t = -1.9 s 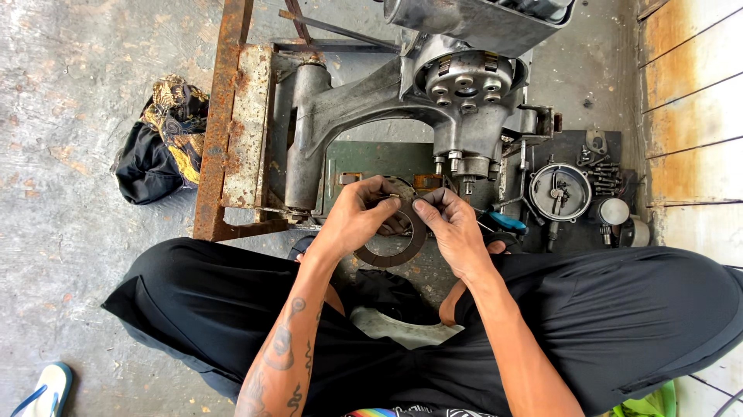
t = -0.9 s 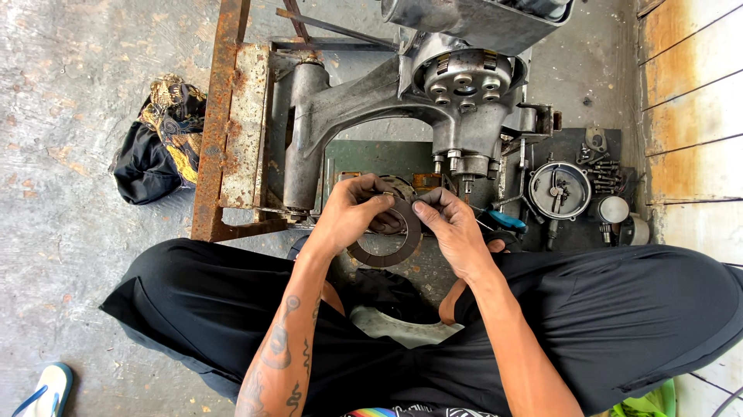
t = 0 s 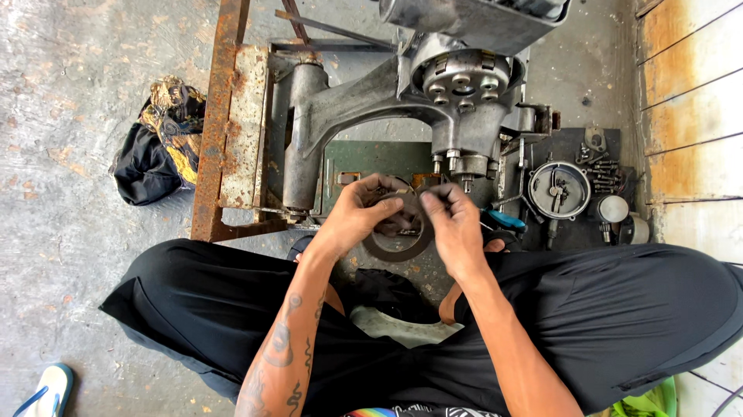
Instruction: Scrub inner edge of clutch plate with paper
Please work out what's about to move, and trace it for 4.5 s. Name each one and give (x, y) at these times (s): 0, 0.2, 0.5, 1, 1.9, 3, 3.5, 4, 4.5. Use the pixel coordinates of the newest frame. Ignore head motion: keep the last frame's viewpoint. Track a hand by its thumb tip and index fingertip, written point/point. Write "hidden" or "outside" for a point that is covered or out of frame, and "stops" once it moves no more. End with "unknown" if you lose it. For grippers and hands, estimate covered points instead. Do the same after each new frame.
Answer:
dark ring-shaped clutch plate: (397, 227) (404, 217) (391, 225) (380, 234) (380, 212) (381, 223) (389, 222) (381, 206) (378, 205)
small piece of sandpaper: (425, 191) (442, 187) (424, 191) (409, 204) (420, 197) (424, 189) (425, 192) (422, 194) (417, 199)
left hand: (403, 204)/(406, 195) (406, 188)/(401, 176) (401, 197)/(398, 185) (396, 211)/(399, 210) (381, 180)/(385, 178) (389, 191)/(391, 187) (388, 182)/(387, 181) (376, 173)/(380, 170) (371, 171)/(376, 167)
right hand: (424, 193)/(419, 197) (434, 187)/(431, 190) (426, 191)/(425, 196) (410, 208)/(406, 211) (417, 196)/(410, 197) (427, 190)/(416, 200) (417, 196)/(409, 203) stops

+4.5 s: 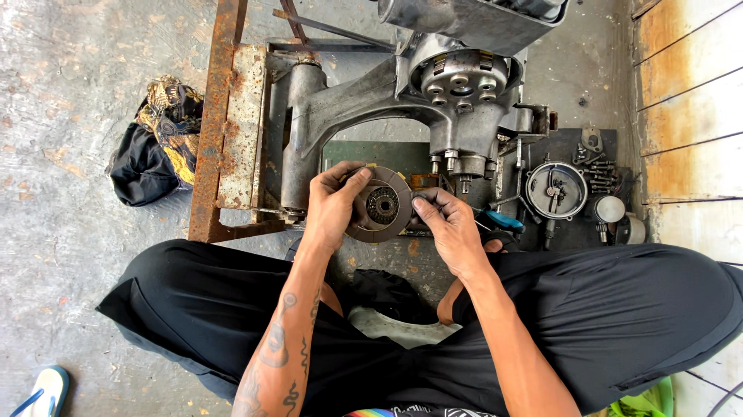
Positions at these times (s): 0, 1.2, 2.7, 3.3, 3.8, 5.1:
dark ring-shaped clutch plate: (376, 205) (384, 226) (383, 222) (377, 229) (383, 223) (388, 214)
left hand: (369, 172)/(374, 167) (388, 191)/(394, 186) (382, 181)/(386, 183) (385, 190)/(386, 190) (394, 196)/(394, 187) (388, 210)/(391, 198)
right hand: (413, 198)/(409, 205) (418, 202)/(418, 218) (420, 194)/(411, 196) (413, 208)/(402, 207) (418, 200)/(413, 202) (420, 198)/(415, 195)

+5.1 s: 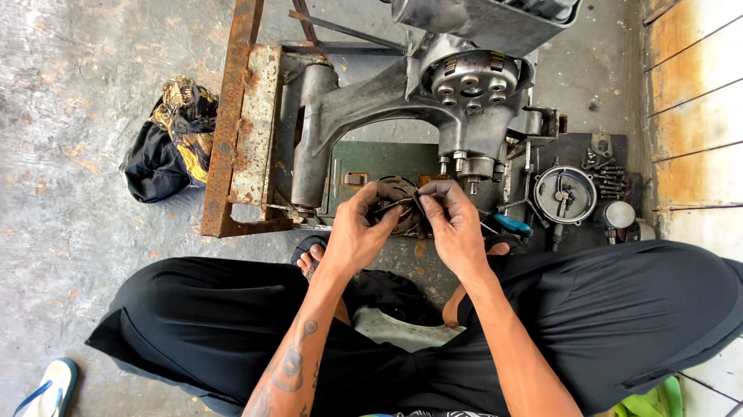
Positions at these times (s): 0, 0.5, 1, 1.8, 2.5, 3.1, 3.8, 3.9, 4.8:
dark ring-shaped clutch plate: (398, 211) (398, 206) (401, 206) (400, 199) (395, 212) (394, 223) (397, 215) (395, 215) (384, 224)
small piece of sandpaper: (421, 196) (413, 197) (419, 191) (415, 190) (438, 185) (415, 191) (433, 182) (429, 185) (414, 199)
left hand: (398, 206)/(401, 195) (405, 197)/(403, 191) (405, 195)/(406, 191) (406, 189)/(407, 184) (398, 188)/(400, 185) (398, 199)/(399, 185) (397, 176)/(401, 179) (398, 177)/(401, 180) (394, 185)/(397, 187)
right hand: (429, 196)/(425, 194) (407, 205)/(409, 189) (420, 195)/(415, 186) (417, 196)/(413, 181) (433, 193)/(432, 180) (416, 195)/(413, 188) (435, 185)/(433, 182) (430, 188)/(429, 184) (413, 204)/(408, 196)

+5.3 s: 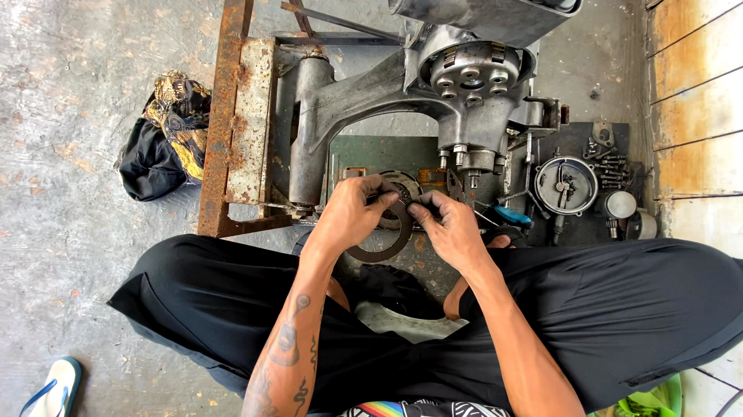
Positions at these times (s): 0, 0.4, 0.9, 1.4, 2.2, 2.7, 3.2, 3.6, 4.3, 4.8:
dark ring-shaped clutch plate: (376, 229) (387, 204) (388, 215) (387, 233) (391, 229) (388, 233) (397, 229) (412, 206) (396, 228) (398, 223)
small piece of sandpaper: (412, 204) (430, 191) (424, 189) (420, 197) (418, 195) (414, 200) (428, 189) (458, 183) (421, 194) (434, 185)
left hand: (395, 194)/(399, 193) (390, 174)/(392, 169) (394, 186)/(400, 186) (402, 205)/(406, 203) (403, 204)/(409, 201) (401, 206)/(409, 204) (405, 200)/(405, 193) (407, 184)/(415, 176) (409, 204)/(414, 200) (405, 198)/(408, 191)
right hand: (412, 208)/(411, 212) (429, 194)/(424, 197) (426, 189)/(424, 188) (419, 196)/(417, 197) (417, 196)/(418, 188) (409, 202)/(415, 202) (429, 193)/(421, 196) (453, 185)/(442, 189) (417, 195)/(420, 191) (434, 191)/(430, 190)

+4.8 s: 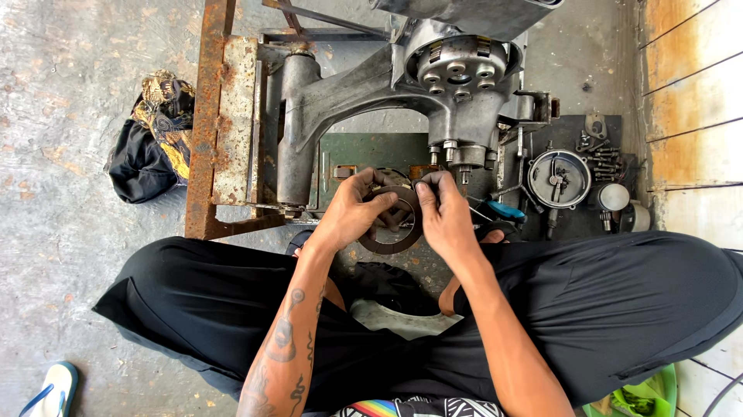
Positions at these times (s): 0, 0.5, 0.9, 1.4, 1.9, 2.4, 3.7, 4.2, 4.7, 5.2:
dark ring-shaped clutch plate: (388, 220) (411, 208) (388, 217) (388, 219) (392, 202) (382, 199) (403, 214) (396, 203) stops
small piece of sandpaper: (424, 181) (454, 178) (428, 177) (421, 176) (432, 182) (437, 176) (432, 177) (436, 173) (431, 178) (427, 180)
left hand: (394, 195)/(398, 188) (397, 189)/(395, 173) (393, 186)/(395, 181) (403, 197)/(401, 192) (379, 167)/(379, 162) (374, 184)/(389, 171) (394, 189)/(396, 182) (385, 182)/(388, 175) (378, 184)/(390, 163) (387, 185)/(387, 178)
right hand: (424, 187)/(420, 186) (454, 179)/(451, 179) (428, 176)/(430, 175) (420, 179)/(420, 175) (424, 174)/(416, 184) (432, 178)/(419, 180) (435, 181)/(430, 184) (440, 171)/(435, 171) (433, 181)/(435, 178) (423, 185)/(424, 184)

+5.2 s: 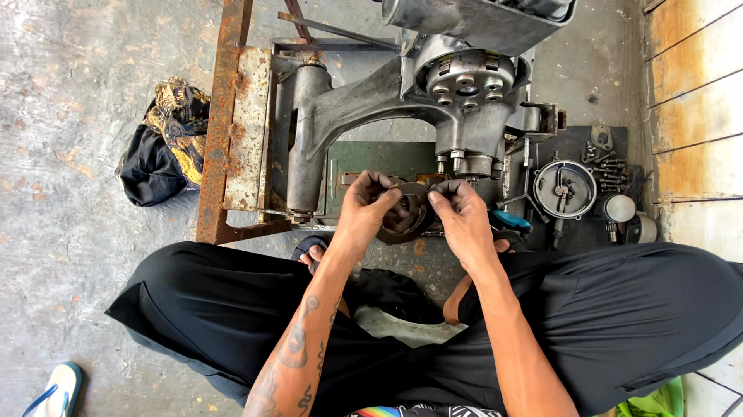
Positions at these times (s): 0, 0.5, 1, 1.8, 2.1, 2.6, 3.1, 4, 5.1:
small piece of sandpaper: (434, 189) (431, 190) (419, 190) (421, 198) (417, 197) (417, 203) (411, 206) (407, 205) (417, 206)
left hand: (395, 193)/(395, 186) (389, 187)/(400, 177) (410, 193)/(414, 184) (426, 199)/(419, 202) (415, 199)/(414, 203) (413, 196)/(417, 203) (405, 195)/(409, 200) (399, 197)/(402, 201) (412, 196)/(409, 197)
right hand: (431, 193)/(431, 192) (428, 191)/(430, 190) (414, 196)/(418, 194) (419, 200)/(424, 198) (425, 195)/(426, 191) (423, 197)/(417, 194) (419, 192)/(417, 193) (415, 198)/(410, 193) (423, 199)/(421, 200)

